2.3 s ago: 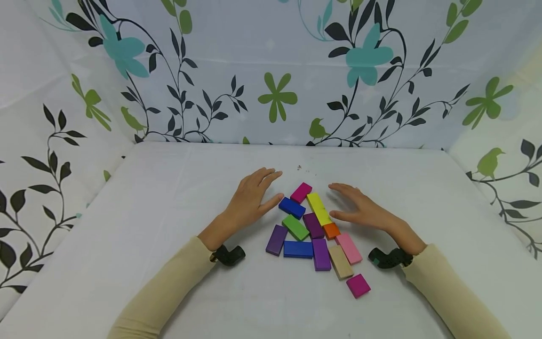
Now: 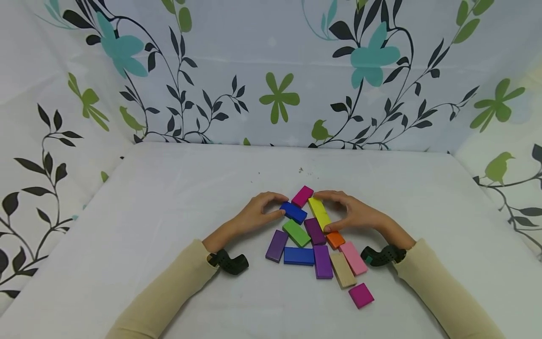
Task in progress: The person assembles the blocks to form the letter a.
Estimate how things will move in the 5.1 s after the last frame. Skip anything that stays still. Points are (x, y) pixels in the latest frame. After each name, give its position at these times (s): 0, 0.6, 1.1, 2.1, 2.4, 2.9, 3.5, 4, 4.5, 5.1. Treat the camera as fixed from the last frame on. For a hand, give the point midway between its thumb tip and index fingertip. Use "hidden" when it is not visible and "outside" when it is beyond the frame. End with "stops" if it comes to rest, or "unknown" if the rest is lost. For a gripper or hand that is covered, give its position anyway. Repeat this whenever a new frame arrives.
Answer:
long yellow block: (320, 214) (321, 215) (323, 214) (324, 204) (325, 201) (324, 197) (327, 192) stops
right hand: (314, 212) (315, 215) (315, 212) (319, 204) (319, 202) (318, 197) (321, 191) stops

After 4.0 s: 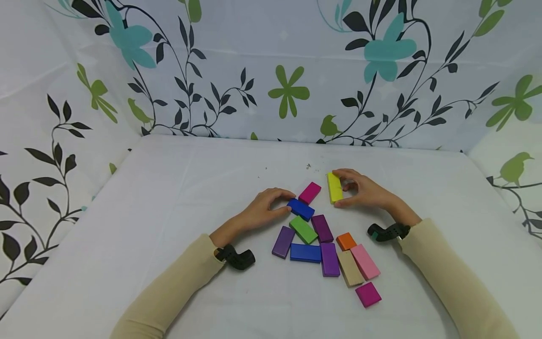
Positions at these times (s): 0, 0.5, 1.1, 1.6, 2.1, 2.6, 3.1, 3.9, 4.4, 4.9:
right hand: (329, 188) (330, 187) (330, 186) (333, 174) (326, 179) (316, 184) (312, 189) (309, 191) (309, 193) (310, 188)

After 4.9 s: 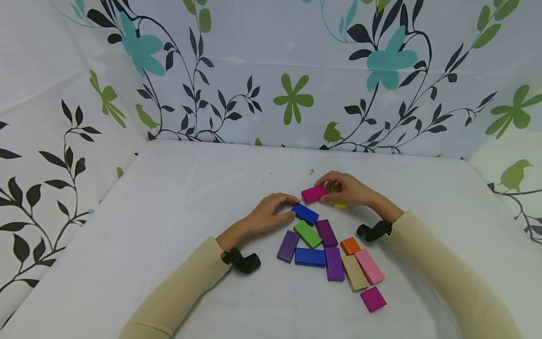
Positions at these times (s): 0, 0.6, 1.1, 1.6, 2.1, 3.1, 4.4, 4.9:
magenta rectangular block: (314, 194) (316, 184) (319, 179) (323, 170) (324, 169) (324, 167) (322, 171) (322, 172)
right hand: (314, 192) (316, 184) (320, 179) (324, 171) stops

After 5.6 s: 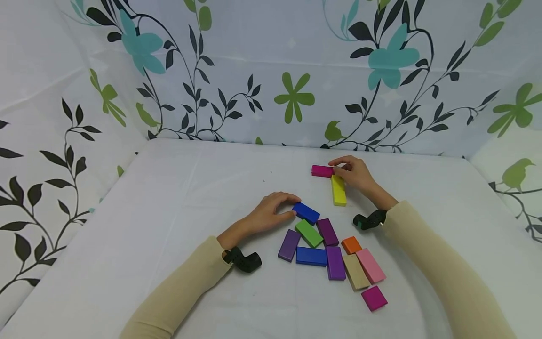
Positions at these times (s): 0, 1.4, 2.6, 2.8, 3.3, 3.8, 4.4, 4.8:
right hand: (327, 167) (320, 184) (323, 209) (324, 214) (325, 223) (324, 227) stops

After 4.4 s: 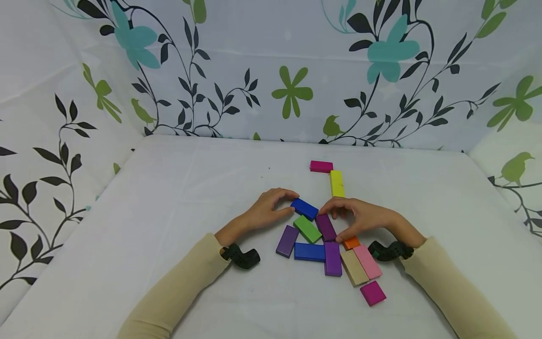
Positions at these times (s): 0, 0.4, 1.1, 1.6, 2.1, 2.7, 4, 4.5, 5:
dark plum purple block: (326, 228) (327, 226) (328, 224) (328, 221) (326, 216) (322, 206) (317, 187) (317, 184) (314, 180)
right hand: (323, 226) (324, 224) (325, 222) (326, 220) (324, 216) (321, 205) (315, 186) (315, 183) (312, 180)

